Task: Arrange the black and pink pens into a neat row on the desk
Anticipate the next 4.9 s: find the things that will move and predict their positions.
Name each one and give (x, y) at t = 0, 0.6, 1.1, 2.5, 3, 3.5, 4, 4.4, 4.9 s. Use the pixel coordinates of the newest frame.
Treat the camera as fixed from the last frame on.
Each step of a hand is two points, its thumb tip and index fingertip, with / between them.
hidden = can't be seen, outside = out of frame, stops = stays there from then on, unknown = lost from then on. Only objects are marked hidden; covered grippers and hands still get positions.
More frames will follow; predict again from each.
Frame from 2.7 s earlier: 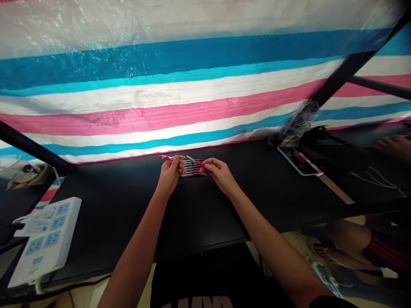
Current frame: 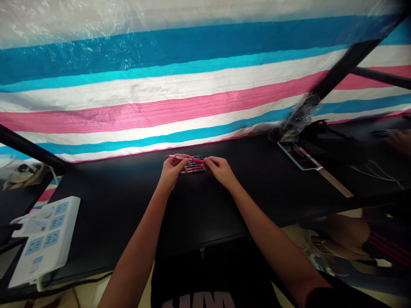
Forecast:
pink pen: (188, 159) (185, 159) (187, 160) (162, 163) (163, 164) (163, 163) (167, 163) (180, 169) (190, 162)
left hand: (189, 158)/(189, 157) (188, 157)/(187, 157) (189, 159)/(189, 158) (144, 159)/(152, 167) (144, 160)/(151, 166) (145, 160)/(152, 167) (147, 159)/(155, 166) (162, 160)/(169, 169) (183, 160)/(180, 158)
right hand: (202, 160)/(203, 166) (200, 163)/(204, 164) (201, 161)/(202, 172) (212, 155)/(213, 163) (214, 155)/(214, 162) (213, 156)/(213, 163) (209, 159)/(210, 165) (195, 172)/(195, 170) (202, 167)/(201, 166)

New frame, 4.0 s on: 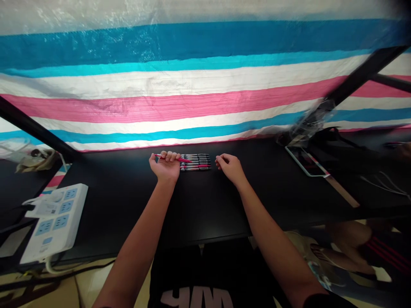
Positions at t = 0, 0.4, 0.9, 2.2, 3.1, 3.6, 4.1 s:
pink pen: (174, 158) (187, 165) (197, 159) (194, 173) stops
left hand: (155, 152)/(163, 160) (170, 154)/(176, 164) (191, 156)/(188, 154) (183, 174)/(178, 173) (175, 147)/(183, 147) stops
right hand: (216, 157)/(216, 164) (202, 169)/(201, 167) (208, 165)/(207, 163) (205, 173)/(205, 168) unknown

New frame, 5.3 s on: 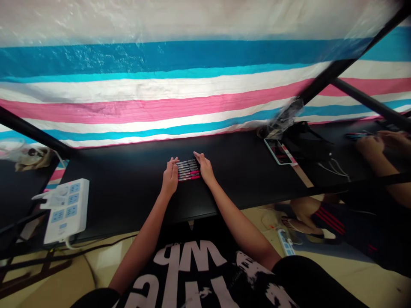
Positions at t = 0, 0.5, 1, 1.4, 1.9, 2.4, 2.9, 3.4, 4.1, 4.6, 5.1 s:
pink pen: (189, 179) (189, 189) (190, 198) (190, 200) (194, 199) (194, 198) (192, 195) (192, 198) (193, 199) (193, 204) (192, 205)
bunch of black and pink pens: (188, 169) (188, 180) (190, 185) (188, 185) (188, 186) (192, 185) (190, 185) (191, 187) (192, 188) (190, 193) (191, 193)
black pen: (187, 161) (186, 171) (188, 177) (185, 176) (184, 177) (188, 175) (188, 175) (189, 177) (190, 177) (189, 182) (192, 179)
left hand: (175, 164)/(180, 162) (175, 176)/(179, 171) (176, 181)/(181, 178) (177, 182)/(182, 179) (195, 193)/(183, 183) (177, 182)/(180, 178) (175, 178)/(179, 176) (175, 178)/(181, 176) (176, 178)/(181, 177) (175, 183)/(181, 181) (189, 177)/(189, 176)
right hand: (202, 153)/(192, 152) (207, 165)/(195, 162) (204, 172)/(196, 167) (194, 167)/(188, 165) (195, 174)/(191, 169) (213, 179)/(205, 171) (205, 172)/(196, 171) (210, 171)/(197, 171) (211, 171)/(197, 171) (203, 178)/(197, 177) (195, 178)/(194, 179)

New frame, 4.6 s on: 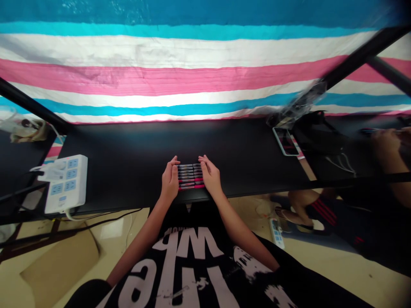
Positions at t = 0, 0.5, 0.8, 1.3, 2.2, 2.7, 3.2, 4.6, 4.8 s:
black pen: (189, 165) (192, 163) (192, 146) stops
left hand: (175, 165)/(181, 164) (190, 161)/(190, 159) (192, 149)/(193, 147) (189, 145)/(190, 143) stops
right hand: (204, 162)/(198, 161) (196, 162)/(195, 163) (196, 142)/(198, 150) (195, 142)/(197, 142) (195, 141)/(196, 144) (196, 142)/(196, 140) (209, 133)/(210, 134) (203, 138)/(203, 135) (203, 138)/(203, 136)

